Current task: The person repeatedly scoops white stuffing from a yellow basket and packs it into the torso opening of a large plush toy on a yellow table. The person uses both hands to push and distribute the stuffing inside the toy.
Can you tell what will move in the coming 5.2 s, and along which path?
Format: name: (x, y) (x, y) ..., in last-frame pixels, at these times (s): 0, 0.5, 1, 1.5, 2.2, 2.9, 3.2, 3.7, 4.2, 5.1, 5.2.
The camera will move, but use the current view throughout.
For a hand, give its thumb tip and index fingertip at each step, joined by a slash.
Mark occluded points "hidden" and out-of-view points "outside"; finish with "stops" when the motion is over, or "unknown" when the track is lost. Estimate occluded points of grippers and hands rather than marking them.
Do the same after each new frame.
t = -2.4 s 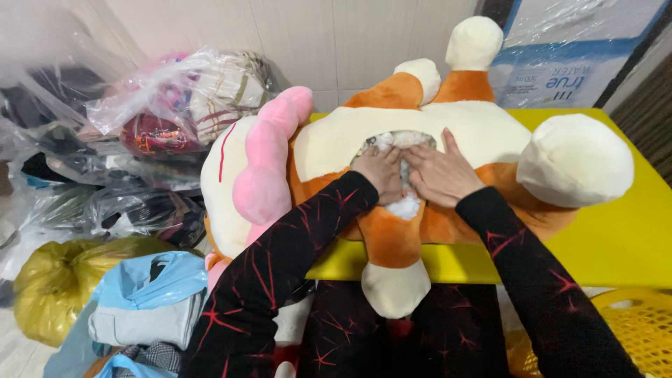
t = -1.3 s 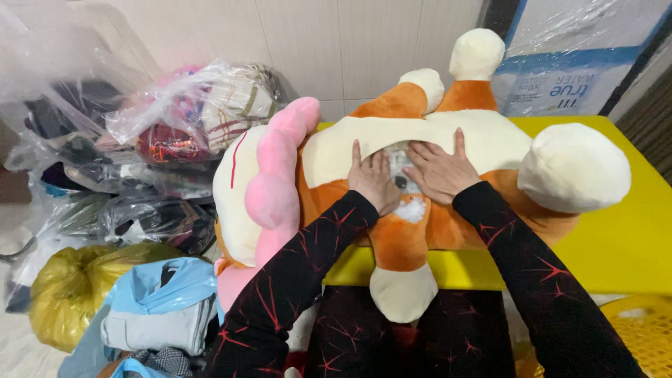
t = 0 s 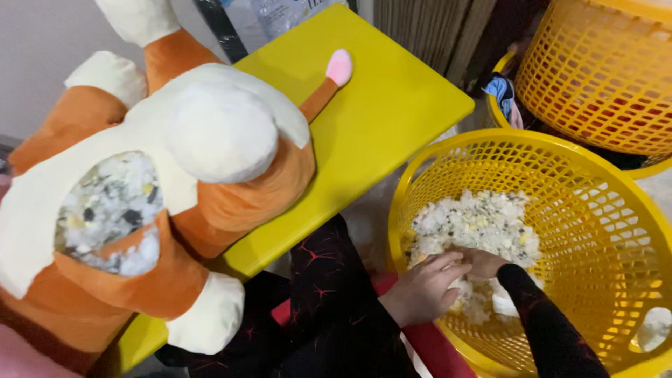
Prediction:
orange and cream plush lion with pink mane: (110, 210) (110, 210) (110, 210) (110, 210) (110, 210) (157, 173) (180, 166) (160, 174) (176, 167) (158, 170) (165, 168)
handful of white stuffing: hidden hidden (469, 234) (481, 221) (342, 261) (109, 189) (149, 177) hidden hidden hidden hidden
left hand: (458, 291)/(470, 265) (459, 290)/(458, 268) (449, 247)/(442, 221) (500, 231)/(494, 219) (316, 291)/(303, 235) (123, 226)/(111, 209) (120, 213)/(125, 217) (91, 265)/(84, 219) (127, 249)/(132, 248) (121, 208)/outside (138, 213)/(21, 144)
right hand: (456, 271)/(448, 244) (412, 256)/(413, 232) (472, 230)/(470, 221) (486, 253)/(545, 189) (364, 274)/(358, 233) (151, 208)/(132, 194) (188, 184)/(188, 183) (216, 229)/(152, 193) (216, 187)/(214, 187) (163, 201)/(66, 115) (163, 199)/(68, 118)

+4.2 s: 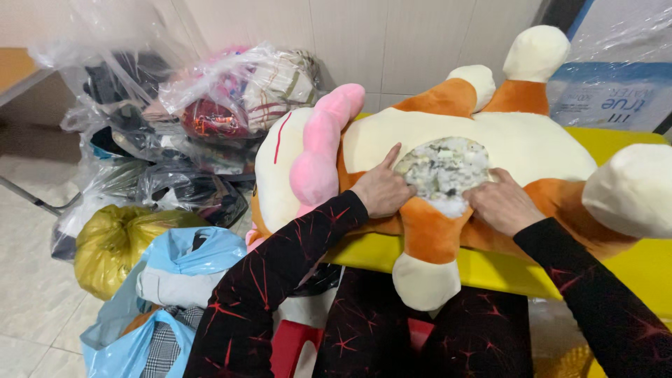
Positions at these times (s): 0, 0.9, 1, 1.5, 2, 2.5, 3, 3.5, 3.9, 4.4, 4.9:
orange and cream plush lion with pink mane: (436, 168) (429, 167) (430, 168) (427, 179) (421, 180) (409, 204) (421, 199) (411, 199) (409, 203) (408, 202) (383, 187)
left hand: (401, 193)/(397, 195) (428, 170)/(421, 92) (426, 180)/(426, 101) (416, 168)/(406, 101) (415, 139)/(407, 82) (426, 164)/(406, 106) (394, 139)/(377, 96) (431, 183)/(446, 141) (443, 197)/(457, 164) (430, 191)/(443, 162) (434, 177)/(453, 151)
right hand: (475, 205)/(469, 203) (446, 186)/(462, 104) (441, 184)/(454, 105) (450, 177)/(466, 116) (441, 150)/(466, 109) (445, 152)/(453, 120) (423, 155)/(459, 110) (466, 217)/(480, 180) (463, 219)/(486, 181) (481, 229)/(496, 191) (497, 289)/(498, 257)

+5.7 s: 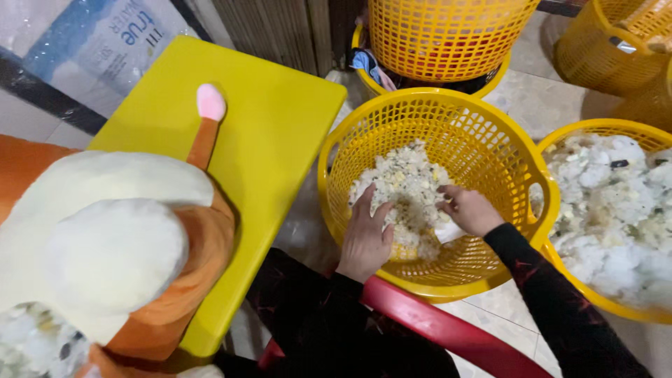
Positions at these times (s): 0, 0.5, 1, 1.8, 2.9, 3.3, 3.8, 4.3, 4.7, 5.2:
orange and cream plush lion with pink mane: (74, 294) (74, 294) (74, 294) (74, 294) (151, 235) (139, 237) (123, 251) (55, 306) stops
handful of white stuffing: hidden (389, 214) (403, 206) (306, 295) (33, 341) hidden hidden hidden hidden hidden
left hand: (390, 229)/(388, 205) (388, 225)/(384, 207) (410, 218)/(385, 185) (293, 315)/(278, 296) (84, 362)/(54, 351) outside outside (315, 291)/(314, 279) (414, 222)/(413, 211) (395, 218)/(393, 210)
right hand: (438, 205)/(440, 193) (374, 243)/(371, 216) (417, 221)/(414, 204) (335, 305)/(315, 270) (76, 364)/(71, 332) (98, 343)/(132, 291) (120, 361)/(59, 362) (346, 267)/(336, 253) (420, 208)/(420, 200) (396, 238)/(392, 221)

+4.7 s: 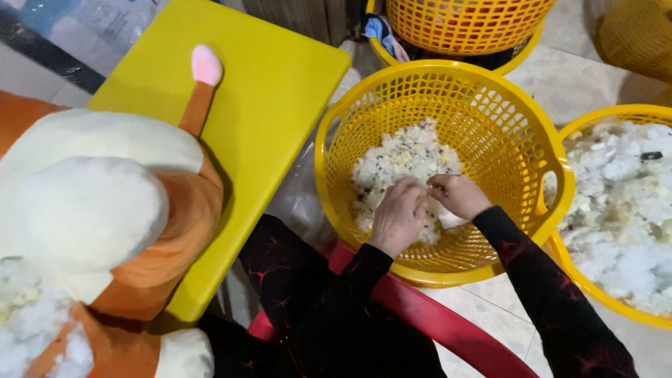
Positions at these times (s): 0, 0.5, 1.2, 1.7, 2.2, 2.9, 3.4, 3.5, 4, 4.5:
orange and cream plush lion with pink mane: (68, 257) (68, 257) (68, 257) (68, 257) (108, 229) (147, 198) (148, 209) (133, 210) (112, 220) (112, 218)
handful of white stuffing: hidden (403, 204) (421, 189) (378, 212) outside (18, 306) hidden hidden hidden hidden
left hand: (423, 205)/(422, 195) (402, 201)/(401, 193) (422, 209)/(415, 168) (389, 246)/(326, 194) outside (76, 339)/(48, 321) (27, 374)/outside outside (38, 368)/(14, 342) outside
right hand: (428, 192)/(429, 184) (401, 223)/(399, 205) (434, 186)/(432, 162) (409, 218)/(392, 166) (18, 337)/outside (80, 335)/(40, 319) (104, 309)/(111, 279) (86, 321)/(61, 302) (118, 278)/(60, 282) (39, 286)/(14, 280)

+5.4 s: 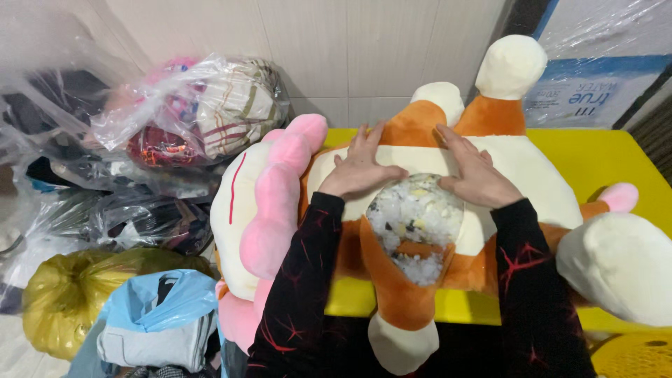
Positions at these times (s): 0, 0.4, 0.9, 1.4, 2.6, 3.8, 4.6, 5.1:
orange and cream plush lion with pink mane: (407, 202) (403, 189) (373, 169) (373, 169) (373, 169) (373, 169) (395, 187) (394, 185)
handful of white stuffing: hidden hidden hidden hidden outside (422, 170) (408, 180) (408, 181)
left hand: (408, 186)/(381, 118) (386, 185)/(367, 117) (561, 353)/(568, 319) outside outside (417, 197)/(413, 157) (414, 226)/(408, 190) (381, 198)/(374, 180)
right hand: (435, 187)/(438, 125) (422, 191)/(459, 129) outside outside outside (425, 194)/(430, 164) (421, 203)/(416, 180) (433, 188)/(434, 187)

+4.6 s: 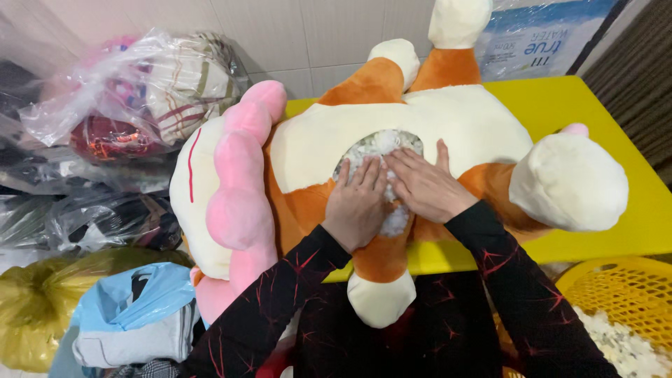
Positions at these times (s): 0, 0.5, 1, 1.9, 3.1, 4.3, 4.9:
left hand: (391, 205)/(382, 168) (356, 179)/(348, 160) (376, 182)/(359, 118) (348, 150)/(328, 93) (359, 182)/(372, 156) (356, 149)/(339, 125) (334, 144)/(320, 95)
right hand: (397, 180)/(390, 157) (409, 163)/(409, 162) (399, 165)/(406, 90) (421, 147)/(408, 109) (406, 178)/(389, 152) (401, 159)/(399, 125) (396, 150)/(399, 100)

